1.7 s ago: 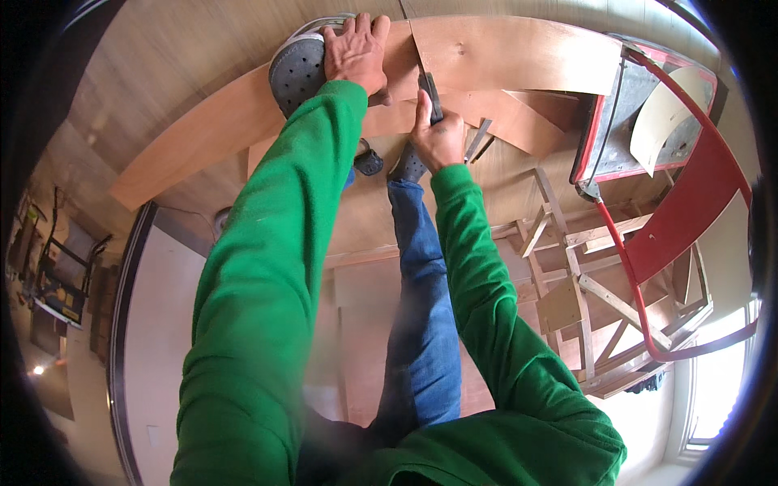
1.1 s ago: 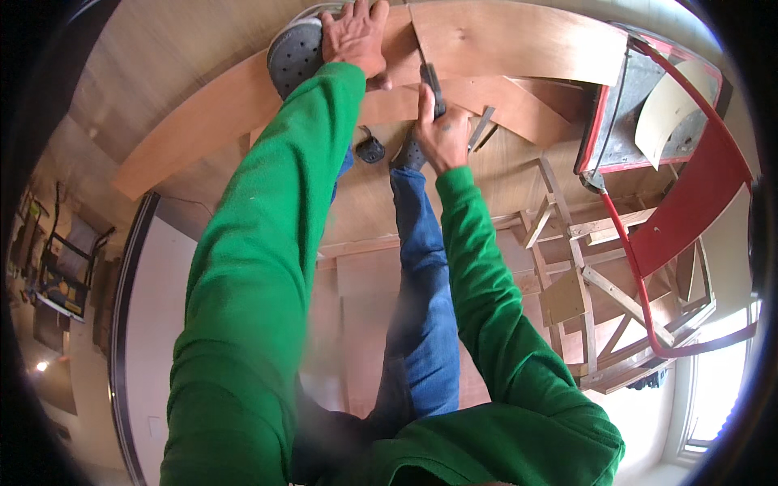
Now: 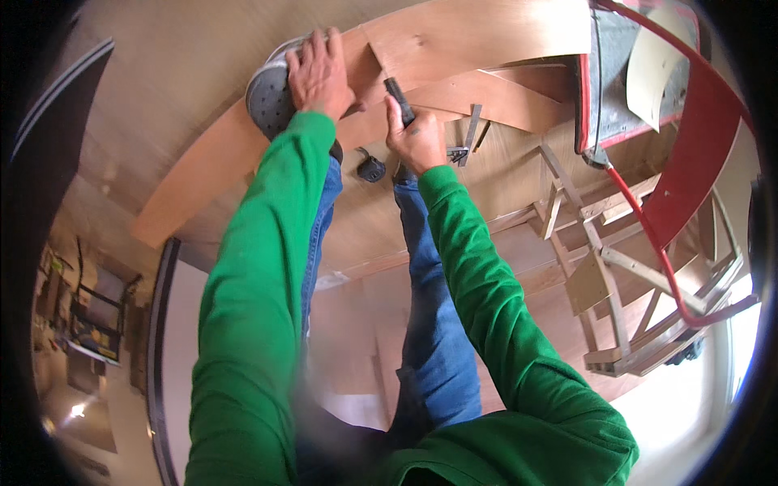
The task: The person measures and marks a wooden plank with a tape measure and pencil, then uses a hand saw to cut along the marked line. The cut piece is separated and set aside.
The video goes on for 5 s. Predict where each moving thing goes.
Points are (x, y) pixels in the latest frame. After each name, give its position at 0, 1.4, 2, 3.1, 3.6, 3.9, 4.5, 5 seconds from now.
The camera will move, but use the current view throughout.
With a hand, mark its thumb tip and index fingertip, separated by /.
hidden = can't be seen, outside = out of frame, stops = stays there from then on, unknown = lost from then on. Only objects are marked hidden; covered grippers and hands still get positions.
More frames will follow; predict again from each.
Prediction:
hand saw with black handle: (383, 69) (375, 67) (375, 68) (394, 100) (392, 96) (390, 88) (378, 65) (383, 76)
right hand: (387, 103)/(401, 124) (378, 109)/(399, 132) (383, 113)/(398, 130) (401, 152)/(413, 170) (402, 151)/(417, 170) (400, 141)/(419, 162) (383, 105)/(400, 132) (390, 123)/(407, 147)

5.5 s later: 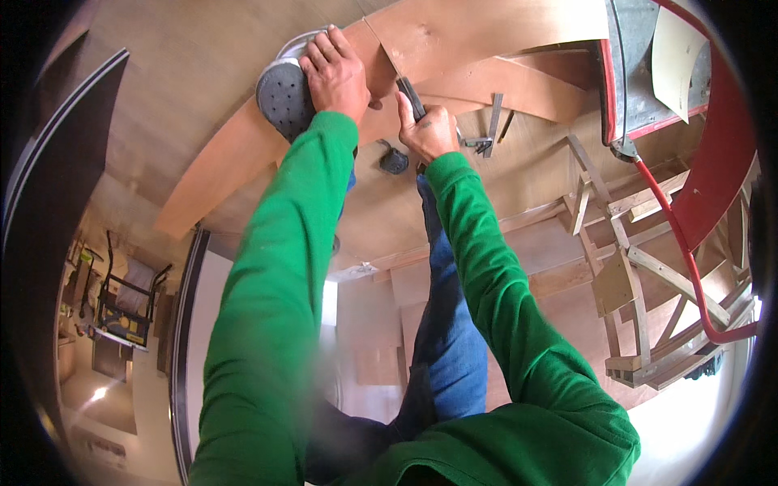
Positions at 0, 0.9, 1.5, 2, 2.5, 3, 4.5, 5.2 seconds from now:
hand saw with black handle: (393, 68) (429, 134) (395, 70) (414, 101) (423, 117) (426, 123) (440, 153) (398, 74)
right hand: (402, 114)/(422, 134) (437, 189)/(455, 210) (403, 119)/(428, 140) (421, 149)/(442, 174) (430, 169)/(446, 193) (430, 176)/(447, 194) (446, 211)/(462, 233) (403, 115)/(424, 136)

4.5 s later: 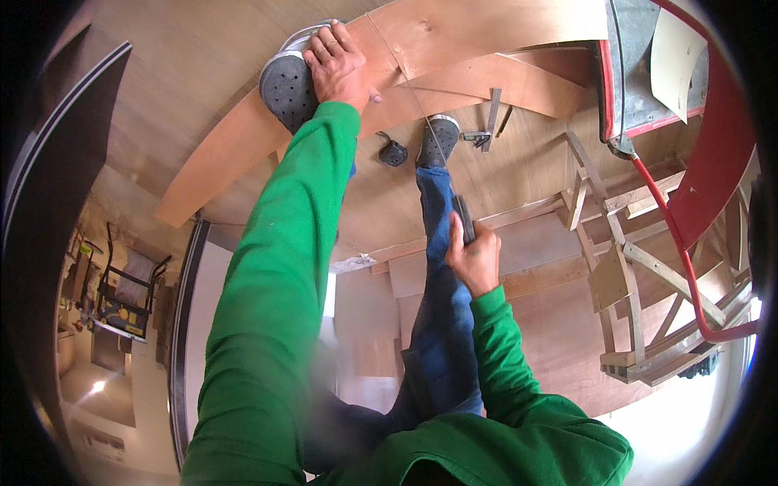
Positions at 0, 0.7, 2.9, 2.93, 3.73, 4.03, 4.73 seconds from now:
hand saw with black handle: (438, 146) (398, 68) (424, 130) (429, 142) (397, 73) (431, 147) (400, 80)
left hand: (373, 91)/(333, 23) (371, 91)/(331, 24) outside outside outside (470, 3)/outside (465, 0)/outside
right hand: (442, 202)/(458, 224) (402, 108)/(423, 129) (424, 164)/(435, 182) (434, 182)/(443, 199) (400, 114)/(420, 138) (439, 204)/(447, 220) (405, 118)/(424, 142)

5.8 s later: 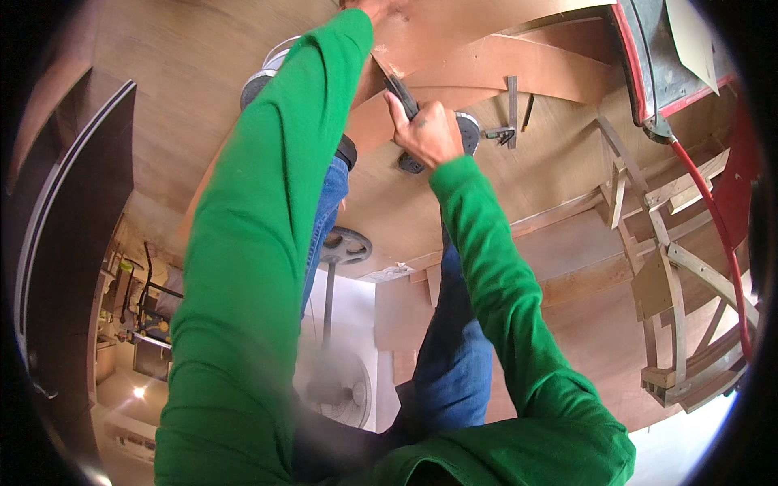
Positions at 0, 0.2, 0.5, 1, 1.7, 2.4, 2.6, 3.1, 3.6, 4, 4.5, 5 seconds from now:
hand saw with black handle: (385, 73) (433, 144) (389, 78) (390, 82) (445, 159) (543, 183) (553, 192) (542, 200) (537, 172) (483, 100) (470, 107) (489, 107)
short sawn plywood piece: (484, 12) (490, 7) (481, 14) (470, 18) (493, 10) (442, 10) (399, 41) (333, 102) (332, 177) (355, 111) (359, 87) (381, 64)
left hand: outside outside outside outside outside (414, 0)/(381, 16) (363, 57)/(357, 63) (316, 158)/(326, 147) (362, 200)/(357, 196) (400, 78)/(377, 85) (403, 78)/(353, 57) (420, 51)/(383, 39)
right hand: (398, 116)/(423, 137) (450, 213)/(464, 229) (401, 124)/(428, 147) (408, 134)/(431, 152) (455, 224)/(469, 236) (535, 220)/(537, 242) (541, 225)/(543, 239) (528, 239)/(538, 244) (533, 222)/(542, 225) (498, 145)/(505, 147) (484, 140)/(492, 143) (495, 147)/(503, 150)

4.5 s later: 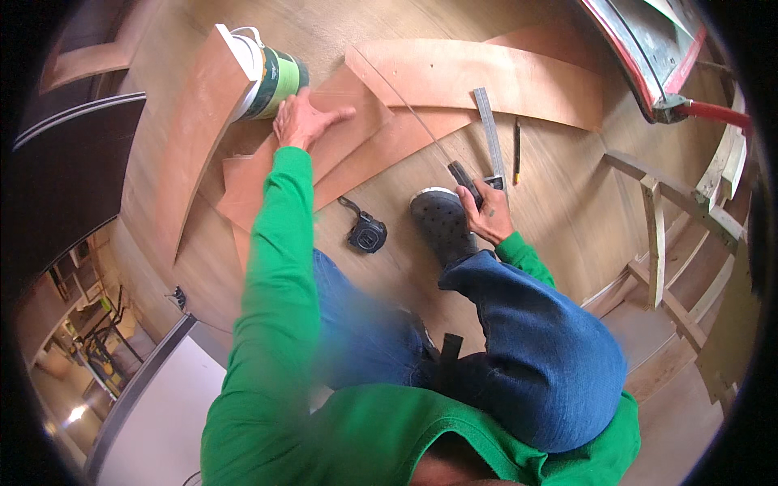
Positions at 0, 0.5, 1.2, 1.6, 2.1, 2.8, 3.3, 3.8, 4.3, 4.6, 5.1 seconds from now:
hand saw with black handle: (428, 131) (452, 126) (443, 117) (493, 111) (500, 133) stops
short sawn plywood piece: (319, 143) (342, 115) (341, 111) (336, 122) (327, 139) stops
black tape measure with green blade: (366, 234) (366, 234) (366, 234) (366, 234) (372, 225) (379, 252) (253, 292) (247, 300) (255, 300) stops
left hand: (350, 108)/(304, 91) (360, 62)/(334, 68) (358, 73)/(330, 78) (365, 84)/(337, 70) (391, 232)/(357, 206) (385, 268)/(376, 220) (274, 261)/(277, 268) (257, 268)/(258, 278) (266, 273)/(267, 280) stops
right hand: (458, 187)/(471, 198) (474, 196)/(488, 206) (470, 172)/(483, 181) (495, 181)/(512, 186) (450, 189)/(452, 183) (381, 241)/(384, 244) (403, 86)/(403, 87) (405, 62)/(410, 61) (405, 65)/(409, 58) (395, 61)/(403, 63) (404, 65)/(406, 55)

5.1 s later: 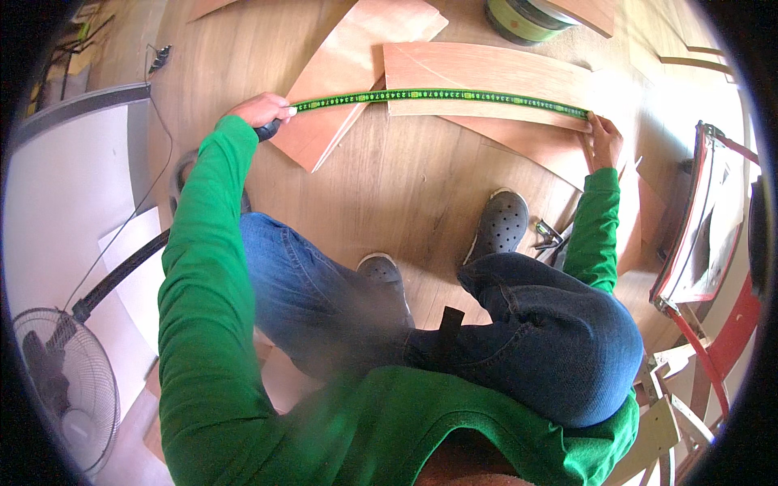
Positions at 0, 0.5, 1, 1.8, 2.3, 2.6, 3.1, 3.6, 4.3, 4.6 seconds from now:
short sawn plywood piece: (490, 81) (490, 81) (490, 81) (490, 78) (316, 51) (349, 64) (343, 69) (338, 78) (297, 124) (275, 146)
black tape measure with green blade: (267, 128) (315, 132) (443, 182) (414, 228) stops
stack of short plywood pieces: (348, 75) (348, 75) (348, 75) (348, 75) (348, 75) (348, 75) (365, 73) (336, 71) (284, 125) (273, 148)
left hand: (291, 112)/(280, 123) (333, 139)/(355, 124) (462, 204)/(464, 164) (447, 122)/(484, 54) (298, 128)/(276, 62) (326, 132)/(301, 69) (323, 90)/(309, 81) (317, 142)/(277, 123) (288, 161)/(250, 148) (260, 166)/(242, 153)
right hand: (587, 117)/(589, 113) (646, 193)/(643, 190) (517, 212)/(516, 214) (520, 207)/(521, 210) (533, 209)/(534, 212) (523, 206)/(526, 207) (524, 213)/(526, 214) (524, 225)/(527, 226) stops

